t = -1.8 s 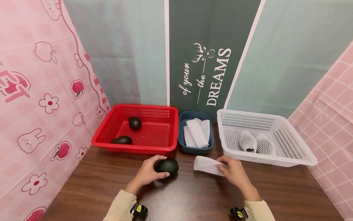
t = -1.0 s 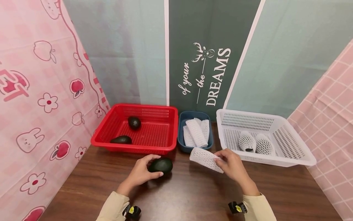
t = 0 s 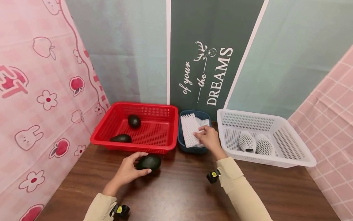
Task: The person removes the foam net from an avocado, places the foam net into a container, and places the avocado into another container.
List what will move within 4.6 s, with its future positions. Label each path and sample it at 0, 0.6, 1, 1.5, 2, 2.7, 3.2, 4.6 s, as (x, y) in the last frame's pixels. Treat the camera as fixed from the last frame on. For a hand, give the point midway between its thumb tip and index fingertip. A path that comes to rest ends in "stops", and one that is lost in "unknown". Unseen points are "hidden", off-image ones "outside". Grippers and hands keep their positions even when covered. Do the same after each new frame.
dark green avocado: (149, 163) (149, 164) (151, 162) (155, 161) (160, 157) (158, 142) (157, 138) (141, 127)
left hand: (152, 165) (151, 166) (153, 165) (158, 163) (163, 158) (161, 142) (159, 135) (176, 147)
right hand: (200, 133) (198, 129) (198, 128) (198, 130) (196, 138) (184, 140) (180, 140) (206, 147)

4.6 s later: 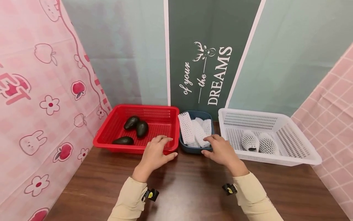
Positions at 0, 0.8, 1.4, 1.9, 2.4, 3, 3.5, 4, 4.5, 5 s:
dark green avocado: (250, 142) (250, 142) hidden hidden hidden hidden hidden hidden (248, 130) (247, 132)
white foam net: (250, 141) (250, 141) (250, 141) (250, 141) (250, 141) (250, 141) (245, 135) (246, 130) (246, 126) (245, 127)
left hand: (177, 148) (194, 149) (204, 155) (209, 158) (213, 162) (216, 166) (214, 167) (215, 163) (213, 154) (211, 157)
right hand: (207, 147) (227, 142) (237, 139) (245, 138) (248, 139) (245, 145) (247, 145) (248, 139) stops

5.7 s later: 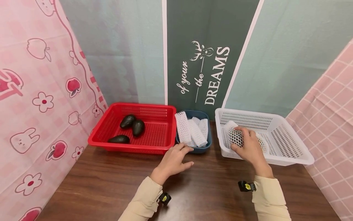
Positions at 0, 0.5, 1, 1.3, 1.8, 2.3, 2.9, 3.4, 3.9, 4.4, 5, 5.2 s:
dark green avocado: (236, 136) (230, 138) (220, 142) (213, 148) (203, 156) (197, 160) (193, 161) (193, 164) (194, 166) stops
white foam net: (235, 134) (228, 136) (219, 141) (212, 147) (202, 155) (196, 159) (193, 161) (192, 164) (194, 167) stops
left hand: (197, 158) (192, 162) (185, 166) (181, 167) (175, 168) (169, 169) (167, 170) (172, 168) (178, 168) (181, 165) (186, 167) (187, 167)
right hand: (240, 138) (237, 140) (227, 144) (219, 150) (210, 158) (203, 162) (200, 164) (203, 164) (206, 166) stops

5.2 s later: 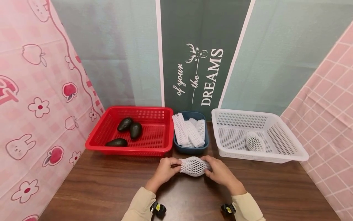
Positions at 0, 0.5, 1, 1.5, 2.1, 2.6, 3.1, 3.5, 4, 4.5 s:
dark green avocado: (193, 166) (193, 166) (192, 166) (192, 167) (188, 167) (185, 167) stops

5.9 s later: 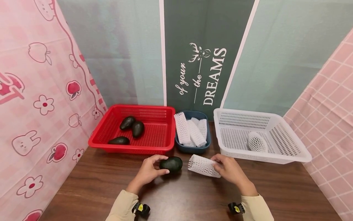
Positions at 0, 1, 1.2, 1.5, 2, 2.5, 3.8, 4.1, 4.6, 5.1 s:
dark green avocado: (171, 164) (162, 163) (160, 162) (158, 162) (156, 162) (153, 162) (151, 156) (150, 153) (149, 145) (141, 140)
white foam net: (204, 166) (204, 141) (202, 133) (200, 127) (197, 127) (199, 128) (201, 127) stops
left hand: (171, 167) (162, 167) (160, 167) (159, 166) unknown
right hand: (217, 165) (216, 140) (215, 134) (212, 128) (208, 126) (210, 126) (197, 141) (191, 142) (184, 145) (182, 145)

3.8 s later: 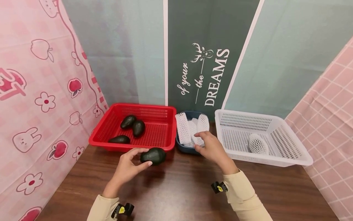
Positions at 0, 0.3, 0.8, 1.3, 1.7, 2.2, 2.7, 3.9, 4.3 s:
dark green avocado: (153, 157) (152, 153) (152, 145) (144, 140) (154, 137) stops
left hand: (152, 159) (151, 156) (151, 147) (148, 139) (150, 141) (164, 145) (177, 149) (193, 157) (197, 161)
right hand: (198, 142) (192, 143) (185, 145) (183, 145) (185, 147) (198, 149) (215, 149) (243, 144) (249, 142)

